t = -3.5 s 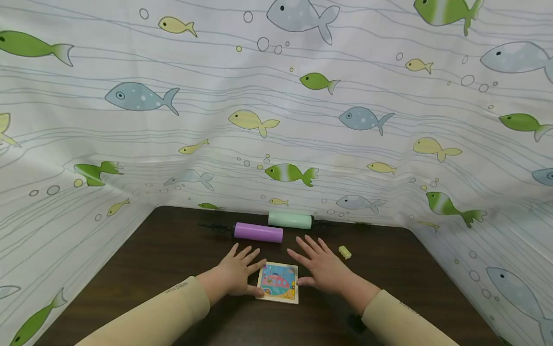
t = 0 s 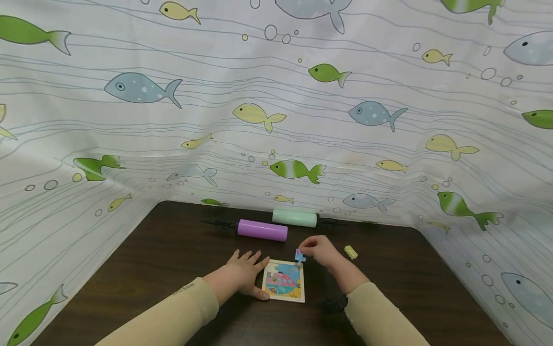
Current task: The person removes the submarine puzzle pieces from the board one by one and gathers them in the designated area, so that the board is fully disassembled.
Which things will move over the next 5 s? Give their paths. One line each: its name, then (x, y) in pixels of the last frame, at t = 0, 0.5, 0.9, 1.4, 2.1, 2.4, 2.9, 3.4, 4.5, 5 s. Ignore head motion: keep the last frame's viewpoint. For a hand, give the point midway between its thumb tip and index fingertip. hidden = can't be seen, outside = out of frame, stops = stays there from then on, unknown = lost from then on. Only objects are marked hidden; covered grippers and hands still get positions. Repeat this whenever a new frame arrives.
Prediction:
blue corner puzzle piece with pink spot: (300, 256) (321, 264) stops
right hand: (296, 252) (316, 257) (293, 260) (271, 271) (273, 272) (272, 273) (272, 272) (275, 267) stops

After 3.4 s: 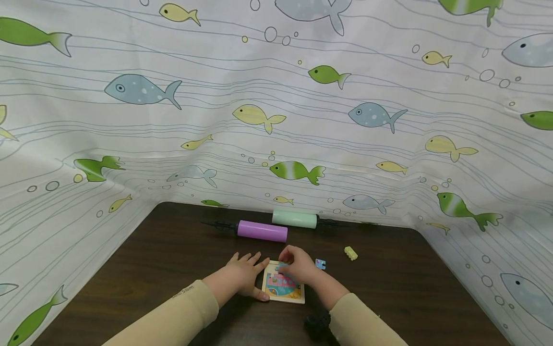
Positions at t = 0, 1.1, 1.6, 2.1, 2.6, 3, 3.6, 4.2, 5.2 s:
blue edge puzzle piece: (283, 267) (283, 267) (283, 267) (283, 266) (285, 265) (314, 259) (344, 269) stops
right hand: (275, 268) (278, 270) (277, 271) (277, 271) (281, 263) (311, 256) (344, 266) (341, 262) (285, 277)

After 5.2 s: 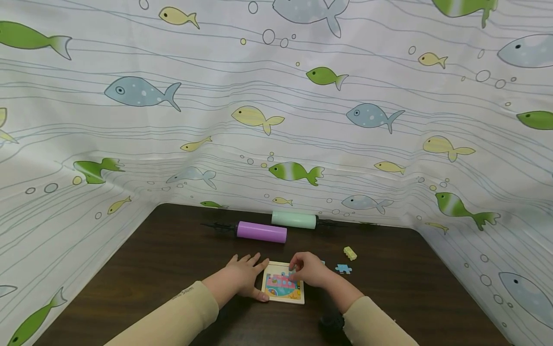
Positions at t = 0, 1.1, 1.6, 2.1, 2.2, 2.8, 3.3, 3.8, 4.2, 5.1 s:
blue corner puzzle piece: (293, 273) (293, 273) (296, 269) (313, 261) (324, 260) (368, 274) stops
right hand: (285, 277) (285, 278) (291, 267) (312, 256) (322, 256) (367, 267) (354, 261) (286, 272) (268, 283) (266, 286)

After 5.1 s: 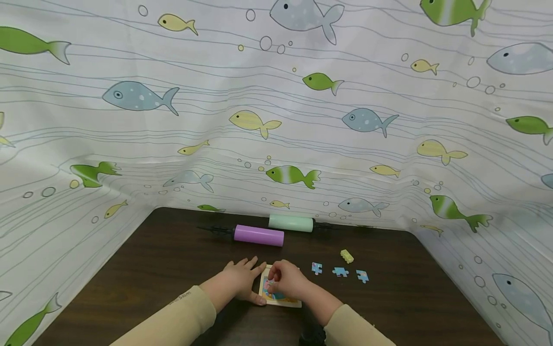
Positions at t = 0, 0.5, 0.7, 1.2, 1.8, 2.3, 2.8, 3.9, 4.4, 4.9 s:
pink and blue edge puzzle piece: (269, 284) (269, 282) (270, 282) (274, 277) (319, 282) (319, 287) hidden hidden hidden hidden
pink puzzle piece: (281, 284) (281, 284) (281, 284) (281, 284) (281, 284) (281, 284) (281, 284) (281, 281) (283, 281) (320, 284)
right hand: (264, 289) (264, 285) (265, 282) (270, 275) (314, 280) (315, 284) (292, 283) (277, 282) (281, 280) (317, 280)

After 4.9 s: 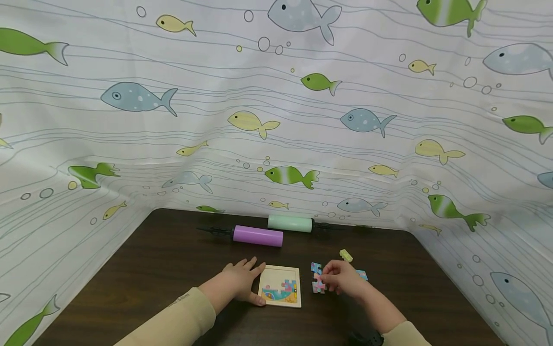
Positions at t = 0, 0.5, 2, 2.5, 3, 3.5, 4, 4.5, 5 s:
pink puzzle piece: (319, 284) (346, 290) stops
blue, pink and yellow puzzle piece: (291, 285) (291, 285) (290, 286) (289, 286) (290, 285) (289, 284) (301, 276) (356, 283) (371, 296)
right hand: (317, 280) (343, 289) (285, 290) (284, 291) (284, 289) (283, 285) (297, 275) (352, 281) (368, 292)

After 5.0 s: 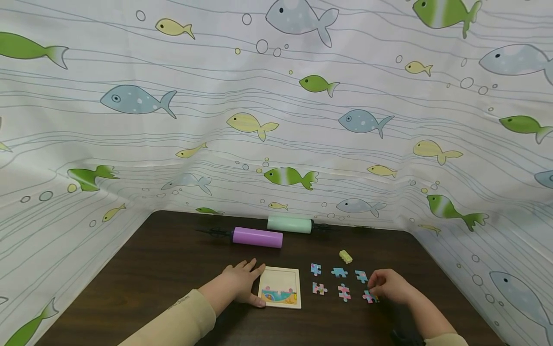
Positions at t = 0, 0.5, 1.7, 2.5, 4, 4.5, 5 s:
blue and orange corner puzzle piece: (268, 295) (268, 295) (268, 294) (274, 290) (319, 312) stops
right hand: (368, 292) (318, 286) (265, 301) (272, 289) (289, 299) (275, 303) (275, 303)

